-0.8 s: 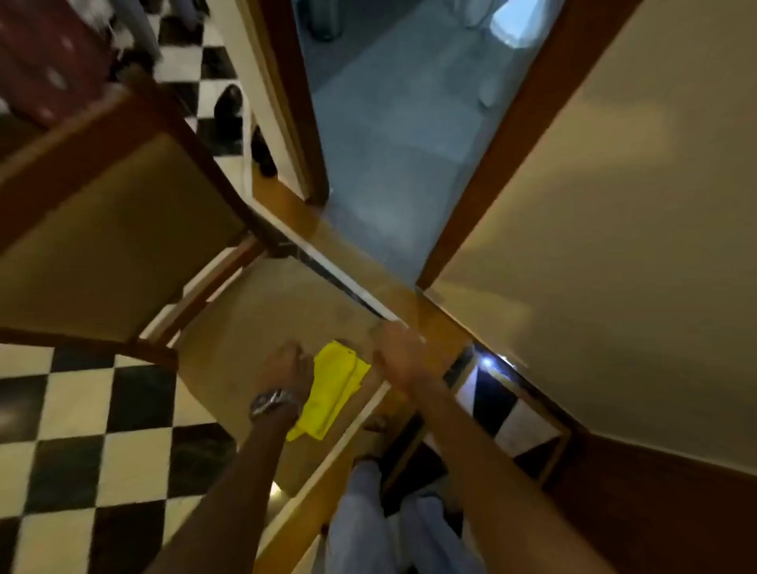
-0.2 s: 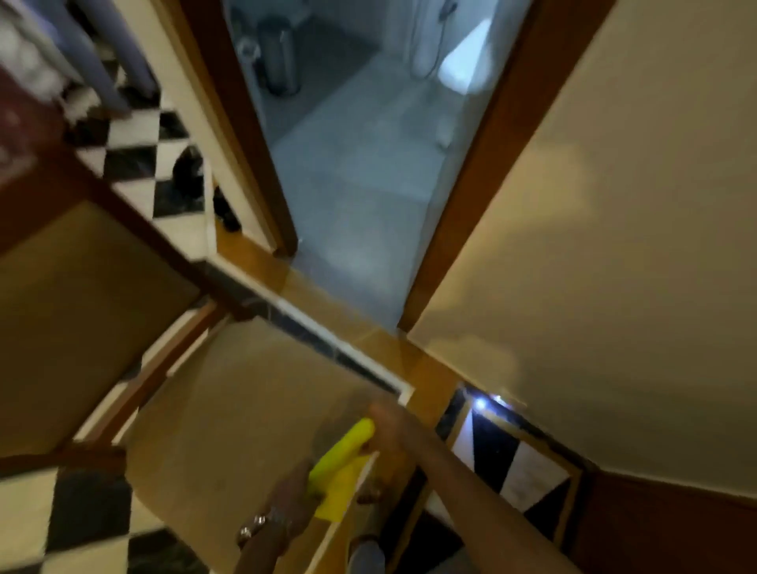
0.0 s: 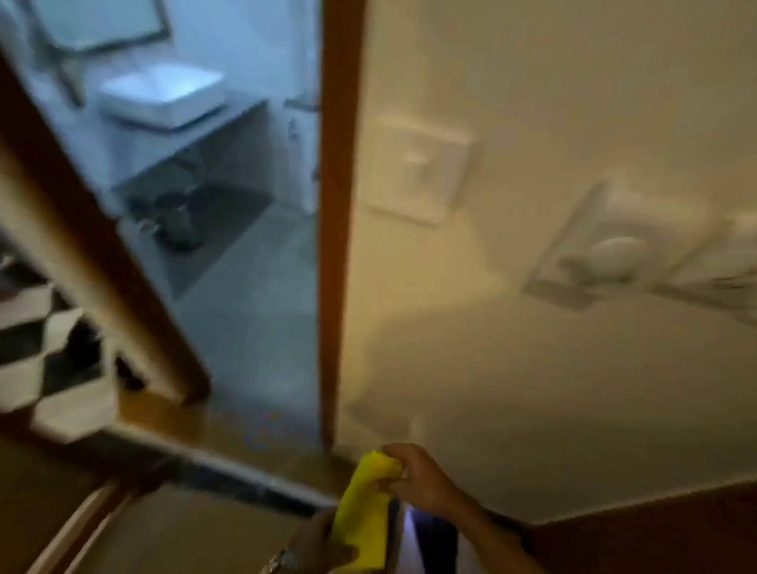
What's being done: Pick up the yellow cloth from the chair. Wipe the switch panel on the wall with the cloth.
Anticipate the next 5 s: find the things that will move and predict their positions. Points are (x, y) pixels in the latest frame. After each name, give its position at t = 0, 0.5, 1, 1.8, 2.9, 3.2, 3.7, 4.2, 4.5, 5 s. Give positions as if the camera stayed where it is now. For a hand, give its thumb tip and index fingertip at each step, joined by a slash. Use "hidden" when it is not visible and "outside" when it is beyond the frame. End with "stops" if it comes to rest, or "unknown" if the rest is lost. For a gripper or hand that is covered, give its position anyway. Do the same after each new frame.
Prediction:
yellow cloth: (365, 512) outside outside outside outside outside outside outside outside (755, 325)
left hand: (353, 555)/(368, 519) outside unknown
right hand: (386, 497)/(387, 465) outside (740, 303)/outside (646, 299)/(722, 260) (654, 302)/(745, 254) (646, 311)/(739, 256) (691, 309)/(731, 267) (662, 308)/(729, 264) (682, 292)/(746, 246) (665, 316)/(712, 276)

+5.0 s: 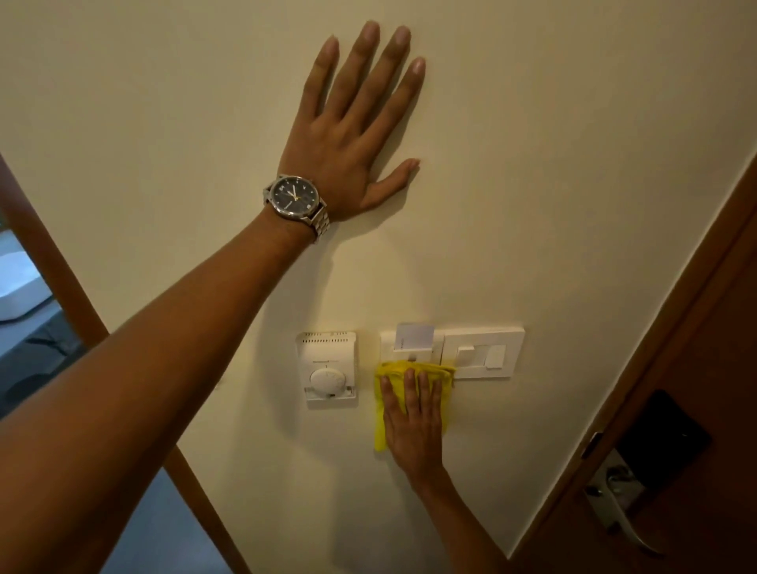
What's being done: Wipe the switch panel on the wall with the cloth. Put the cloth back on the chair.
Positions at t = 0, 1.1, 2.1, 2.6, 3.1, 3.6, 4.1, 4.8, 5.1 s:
yellow cloth: (412, 400) (399, 367) (415, 391) (423, 401) (408, 424) (398, 500) (312, 522) outside outside
left hand: (413, 141)/(400, 48) (414, 144)/(403, 49) (412, 144)/(401, 49) (413, 145)/(397, 53) (412, 148)/(402, 55) (385, 465)/(383, 442) (299, 519)/(308, 490) outside outside
right hand: (390, 400)/(390, 371) (362, 376)/(377, 337) (386, 383)/(408, 354) (399, 395)/(414, 367) (408, 427)/(403, 383) (403, 441)/(354, 456) (353, 457)/(340, 474) outside outside

